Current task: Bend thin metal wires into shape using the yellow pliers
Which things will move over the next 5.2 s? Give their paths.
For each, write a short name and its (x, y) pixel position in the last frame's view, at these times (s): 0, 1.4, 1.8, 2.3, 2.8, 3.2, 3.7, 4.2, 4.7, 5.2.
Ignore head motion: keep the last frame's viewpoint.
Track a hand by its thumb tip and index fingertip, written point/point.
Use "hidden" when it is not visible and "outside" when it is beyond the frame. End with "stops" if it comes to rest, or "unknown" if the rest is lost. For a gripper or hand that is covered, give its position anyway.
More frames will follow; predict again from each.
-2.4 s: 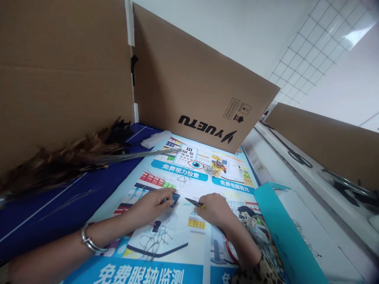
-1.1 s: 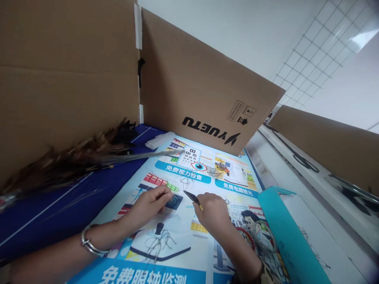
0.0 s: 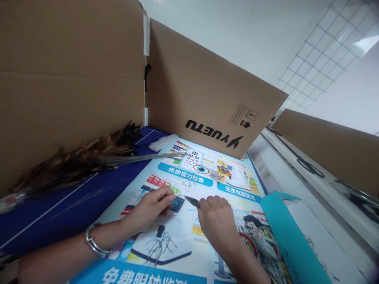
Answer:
yellow-handled pliers: (197, 204) (196, 205) (196, 205) (195, 206) (194, 206) (195, 206) (197, 204) (189, 207) (190, 209) (190, 212)
thin metal wire: (179, 196) (179, 197) (179, 198) (179, 198) (179, 200) (180, 202) (180, 199) (176, 202) (176, 203) (177, 205)
left hand: (176, 195)/(171, 204) (177, 196)/(171, 205) (177, 197)/(171, 206) (176, 197)/(170, 207) (178, 200)/(176, 206) (179, 203)/(174, 214) (178, 198)/(172, 209) stops
right hand: (202, 208)/(203, 209) (202, 208)/(202, 210) (201, 208)/(202, 211) (201, 209)/(201, 211) (198, 209)/(198, 211) (196, 210)/(198, 210) (199, 206)/(200, 207) (195, 209)/(194, 209) (192, 213)/(193, 214) (187, 216)/(191, 224)

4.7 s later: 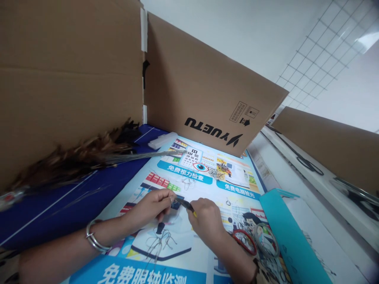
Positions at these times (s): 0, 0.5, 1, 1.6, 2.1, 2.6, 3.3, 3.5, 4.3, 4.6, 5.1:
left hand: (177, 197)/(172, 205) (178, 197)/(172, 207) (178, 198)/(172, 209) (177, 198)/(173, 209) (177, 196)/(175, 202) (178, 195)/(174, 206) (174, 202)/(175, 202) (174, 203)/(174, 202) (177, 193)/(176, 199) (176, 194)/(175, 200) (177, 198)/(175, 205)
right hand: (192, 210)/(193, 211) (187, 214)/(191, 221) (185, 214)/(192, 221) (185, 214)/(189, 220) (186, 213)/(188, 220) (186, 214)/(187, 220) (187, 212)/(189, 215) (186, 213)/(188, 215) (193, 207)/(193, 208) stops

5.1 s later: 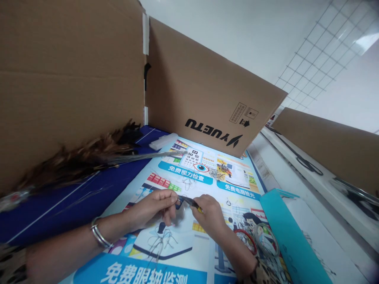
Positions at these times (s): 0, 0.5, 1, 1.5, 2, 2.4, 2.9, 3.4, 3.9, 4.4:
yellow-handled pliers: (195, 204) (193, 206) (193, 206) (193, 207) (194, 207) (194, 207) (192, 207) (190, 208) stops
right hand: (194, 206)/(192, 205) (191, 208)/(191, 211) (191, 210)/(192, 209) (193, 210)/(195, 210) (194, 210)/(195, 211) (196, 210)/(197, 210) (195, 211)/(197, 211) (195, 212)/(195, 213) (194, 215)/(194, 215) (193, 215)/(193, 215)

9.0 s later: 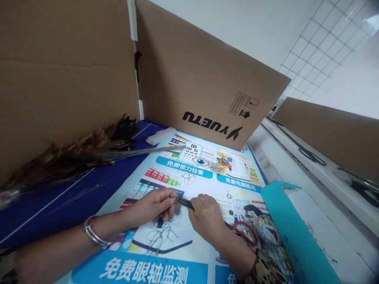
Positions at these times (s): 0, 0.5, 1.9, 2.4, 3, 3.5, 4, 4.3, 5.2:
yellow-handled pliers: (190, 205) (189, 206) (189, 206) (187, 206) (188, 205) (190, 207) (197, 198) stops
left hand: (180, 199)/(174, 206) (178, 200)/(174, 209) (178, 197)/(174, 204) (178, 197)/(172, 206) (178, 196)/(174, 205) (177, 198)/(177, 205) (180, 204)/(178, 213) (180, 205)/(179, 213) (179, 201)/(175, 211)
right hand: (192, 208)/(192, 208) (192, 210)/(193, 210) (188, 210)/(191, 211) (189, 211)/(190, 212) (187, 209)/(191, 211) (185, 210)/(189, 215) (189, 203)/(187, 199) (188, 202)/(188, 206) (191, 201)/(191, 206)

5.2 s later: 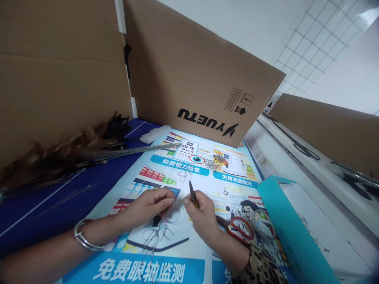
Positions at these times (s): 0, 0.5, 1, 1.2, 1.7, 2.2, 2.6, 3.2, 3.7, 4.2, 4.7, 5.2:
yellow-handled pliers: (193, 197) (186, 206) (188, 200) (190, 198) (192, 196) (192, 197) (192, 198) (189, 207) stops
right hand: (187, 199)/(187, 204) (185, 207)/(183, 210) (183, 202)/(183, 209) (183, 200)/(182, 204) (185, 198)/(184, 202) (183, 199)/(183, 202) (187, 202)/(186, 204) (187, 211)/(190, 215) (189, 210)/(187, 208) (189, 209)/(187, 201) (189, 210)/(188, 204) (188, 210)/(188, 210)

